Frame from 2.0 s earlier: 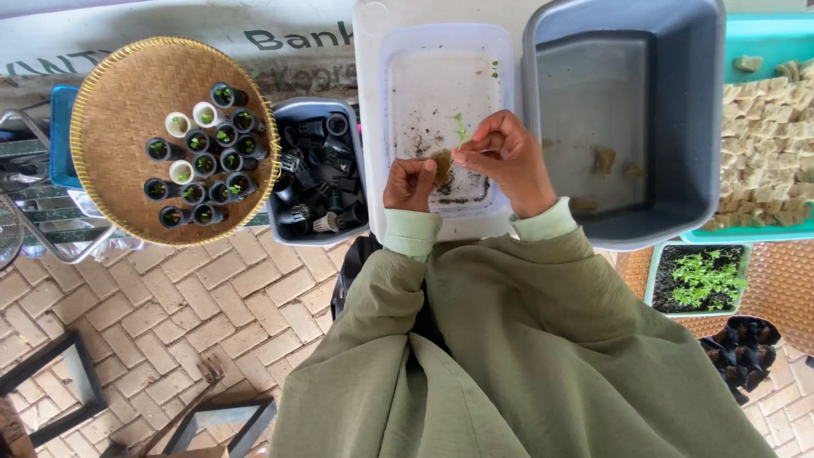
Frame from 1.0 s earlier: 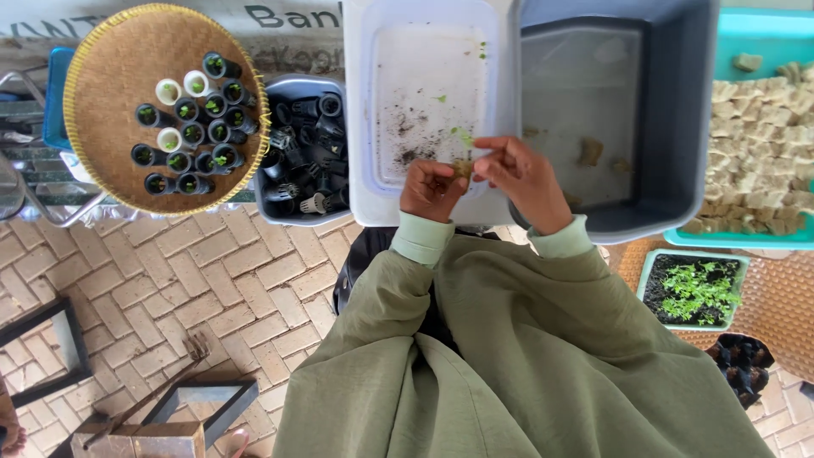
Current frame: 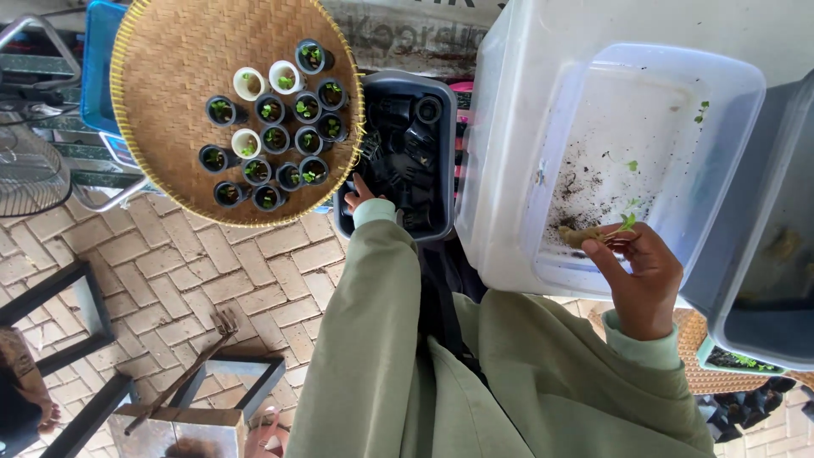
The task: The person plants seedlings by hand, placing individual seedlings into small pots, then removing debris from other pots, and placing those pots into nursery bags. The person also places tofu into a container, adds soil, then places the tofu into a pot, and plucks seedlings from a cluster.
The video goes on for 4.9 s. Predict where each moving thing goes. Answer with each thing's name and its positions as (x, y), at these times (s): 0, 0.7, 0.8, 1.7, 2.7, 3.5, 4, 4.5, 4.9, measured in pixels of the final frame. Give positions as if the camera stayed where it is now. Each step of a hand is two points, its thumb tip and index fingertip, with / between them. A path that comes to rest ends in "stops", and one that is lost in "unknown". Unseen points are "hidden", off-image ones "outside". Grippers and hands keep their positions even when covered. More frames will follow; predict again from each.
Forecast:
brown rockwool cube: (579, 237) (461, 221) (441, 215) hidden hidden hidden hidden hidden hidden
small green seedling: (627, 223) (505, 211) (482, 205) hidden (275, 46) (283, 43) stops
black plastic net pot: hidden (394, 202) (404, 203) (430, 228) (274, 49) (284, 44) stops
left hand: (383, 199)/(354, 173) (407, 207)/(397, 205) (416, 216)/(405, 214) (429, 246)/(412, 233) (293, 64)/(258, 27) (285, 75)/(261, 42) (498, 220)/(502, 197) (664, 283)/(667, 263) (734, 289)/(738, 255)
right hand: (590, 245)/(600, 234) (476, 232)/(480, 219) (456, 224)/(462, 212) (426, 241)/(424, 235) (450, 228)/(445, 206) (516, 292)/(510, 272) outside (733, 223)/(755, 216) (786, 257)/(791, 233)

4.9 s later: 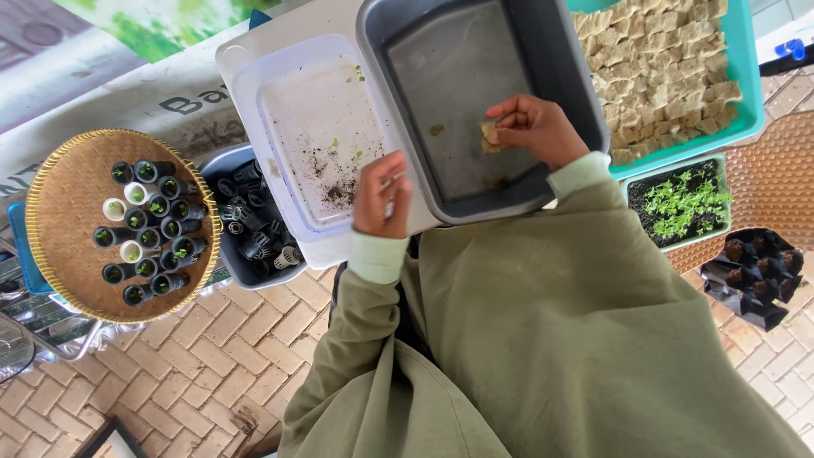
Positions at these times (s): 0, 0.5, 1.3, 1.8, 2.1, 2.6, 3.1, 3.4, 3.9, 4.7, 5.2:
brown rockwool cube: (491, 135) (485, 156) (467, 144) (467, 153) (458, 162) (341, 185) (247, 210) (235, 210) (236, 210) (264, 204) (311, 192)
left hand: (408, 182)/(399, 157) (476, 154)/(471, 149) (466, 157)/(455, 146) (458, 163)/(456, 160) (444, 167)/(443, 163) (342, 185)/(332, 188) (250, 210)/(241, 217) (239, 211)/(231, 219) (240, 210)/(233, 218) (266, 202)/(263, 207) (307, 192)/(309, 194)
right hand: (495, 137)/(492, 118) (497, 155)/(499, 139) (480, 159)/(478, 148) (478, 162)/(478, 155) (472, 162)/(468, 160) (388, 169)/(384, 156) (329, 159)/(324, 156) (333, 147)/(329, 142) (351, 143)/(337, 138) (340, 158)/(335, 146) (318, 192)/(318, 184)

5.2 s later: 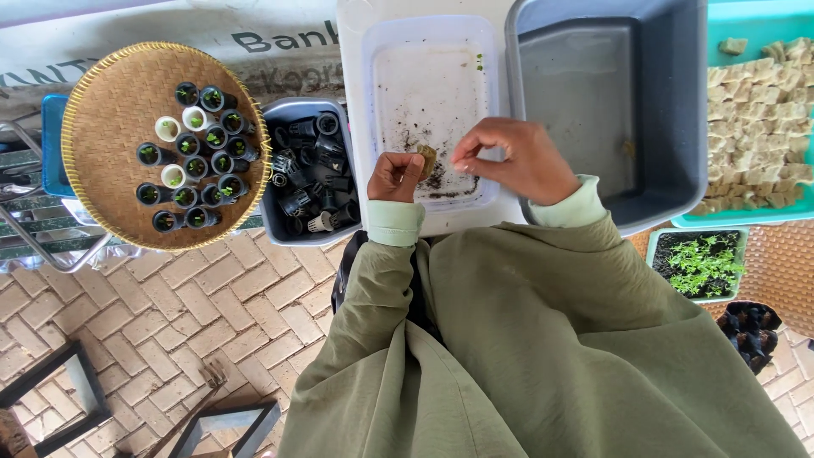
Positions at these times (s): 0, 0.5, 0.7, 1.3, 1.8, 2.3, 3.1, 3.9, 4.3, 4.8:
brown rockwool cube: (425, 160) (468, 170) (483, 174) (473, 178) (458, 186) (416, 168) (350, 172) hidden hidden hidden
small green seedling: hidden (473, 159) (485, 163) (490, 160) (475, 156) (440, 145) (374, 151) (335, 179) (298, 195) (131, 130)
black plastic net pot: hidden hidden hidden hidden hidden hidden (299, 181) (327, 198) (293, 200) (128, 131)
left hand: (418, 160)/(415, 163) (455, 170)/(451, 169) (470, 174)/(463, 173) (473, 187)/(457, 182) (416, 196)/(402, 187) (313, 218)/(308, 205) (298, 198)/(284, 194) (344, 218)/(320, 181) (307, 213)/(276, 186) (149, 140)/(108, 128)
right hand: (460, 161)/(459, 154) (490, 168)/(494, 160) (499, 164)/(504, 160) (515, 171)/(515, 167) (470, 182)/(472, 174) (428, 170)/(434, 162) (363, 173)/(367, 165) (336, 193)/(335, 188) (301, 206)/(294, 195) (297, 197)/(288, 183)

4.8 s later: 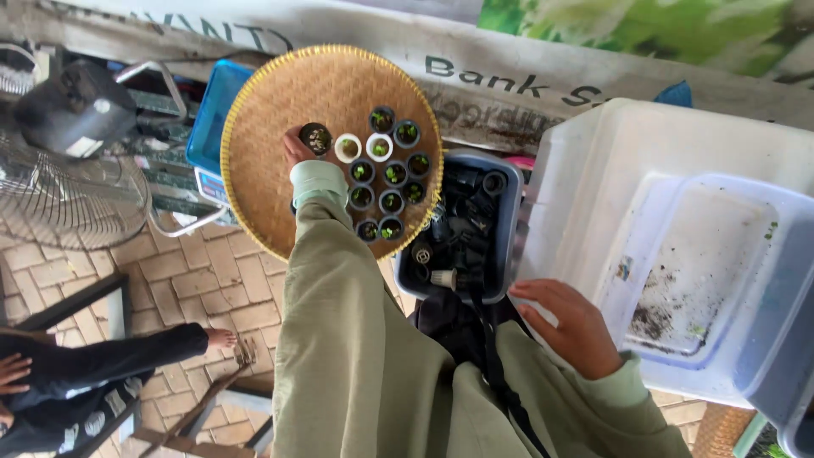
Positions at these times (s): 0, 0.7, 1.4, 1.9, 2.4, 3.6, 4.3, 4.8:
left hand: (327, 153)/(298, 132) (314, 151)/(285, 130) (547, 258)/(566, 233) (796, 386)/outside outside (769, 361)/(787, 346) (772, 362)/(794, 350) (778, 364)/(799, 353)
right hand: (522, 311)/(514, 291) (521, 330)/(516, 314) outside/(766, 443) outside outside outside outside outside

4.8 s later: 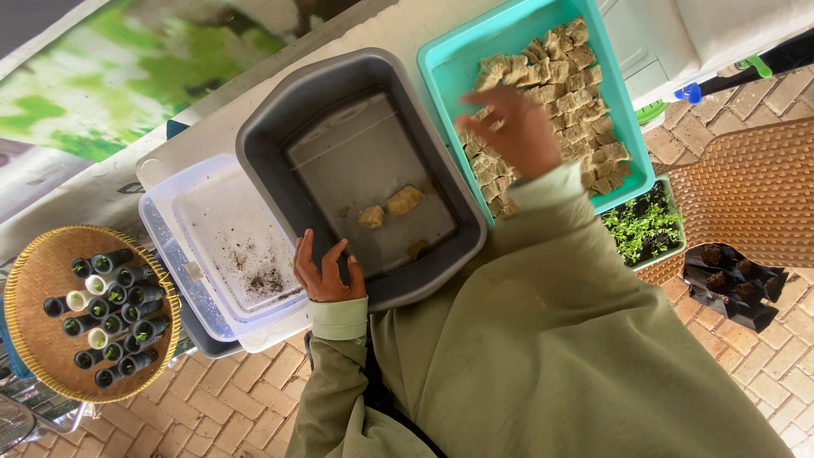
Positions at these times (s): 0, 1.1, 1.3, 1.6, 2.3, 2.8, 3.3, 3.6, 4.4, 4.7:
handful of tan rockwool cubes: (501, 70) (504, 51) (509, 64) (409, 192) (401, 159) hidden hidden hidden hidden hidden
brown rockwool cube: hidden hidden hidden hidden hidden hidden (400, 190) (404, 186) (394, 223) (396, 233)
left hand: (347, 259)/(343, 244) (350, 257)/(345, 240) (343, 255)/(335, 238) (346, 250)/(339, 232) (356, 254)/(347, 235) (355, 254)/(348, 234) (353, 252)/(344, 233) (353, 252)/(345, 234) (384, 236)/(371, 213) (390, 240)/(388, 230)
right hand: (460, 122)/(464, 101) (488, 58)/(497, 39) (503, 66)/(509, 43) (401, 207)/(400, 172) (399, 220)/(391, 182) (402, 198)/(392, 178) (406, 195)/(394, 183) (409, 191)/(400, 180) (405, 228)/(391, 200) (403, 243)/(397, 228)

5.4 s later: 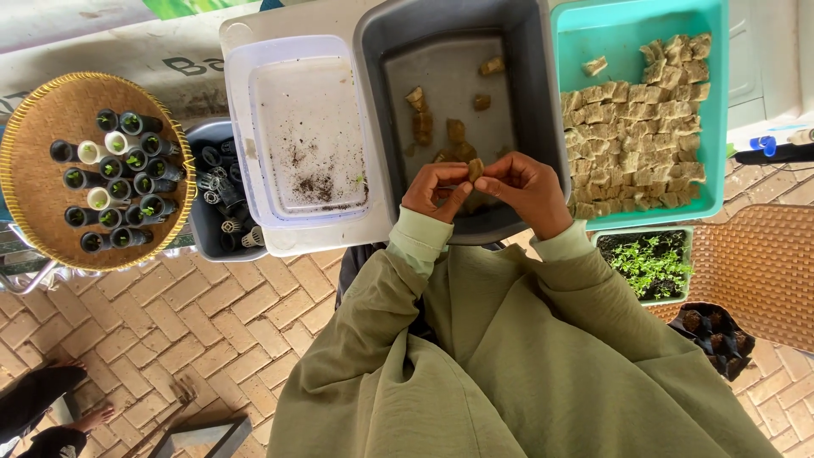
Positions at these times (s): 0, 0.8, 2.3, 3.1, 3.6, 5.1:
brown rockwool cube: (474, 170) (469, 188) (250, 200) (260, 207) (261, 207) (352, 221)
small green seedling: (357, 179) (357, 179) hidden hidden hidden (356, 197)
left hand: (467, 184)/(463, 171) (455, 188)/(456, 183) (244, 204)/(242, 203) (255, 210)/(252, 209) (253, 211)/(253, 209) (341, 220)/(341, 211)
right hand: (483, 185)/(484, 177) (488, 180)/(479, 183) (371, 186)/(369, 190) (359, 181)/(357, 183) (365, 184)/(367, 185) (335, 217)/(340, 199)

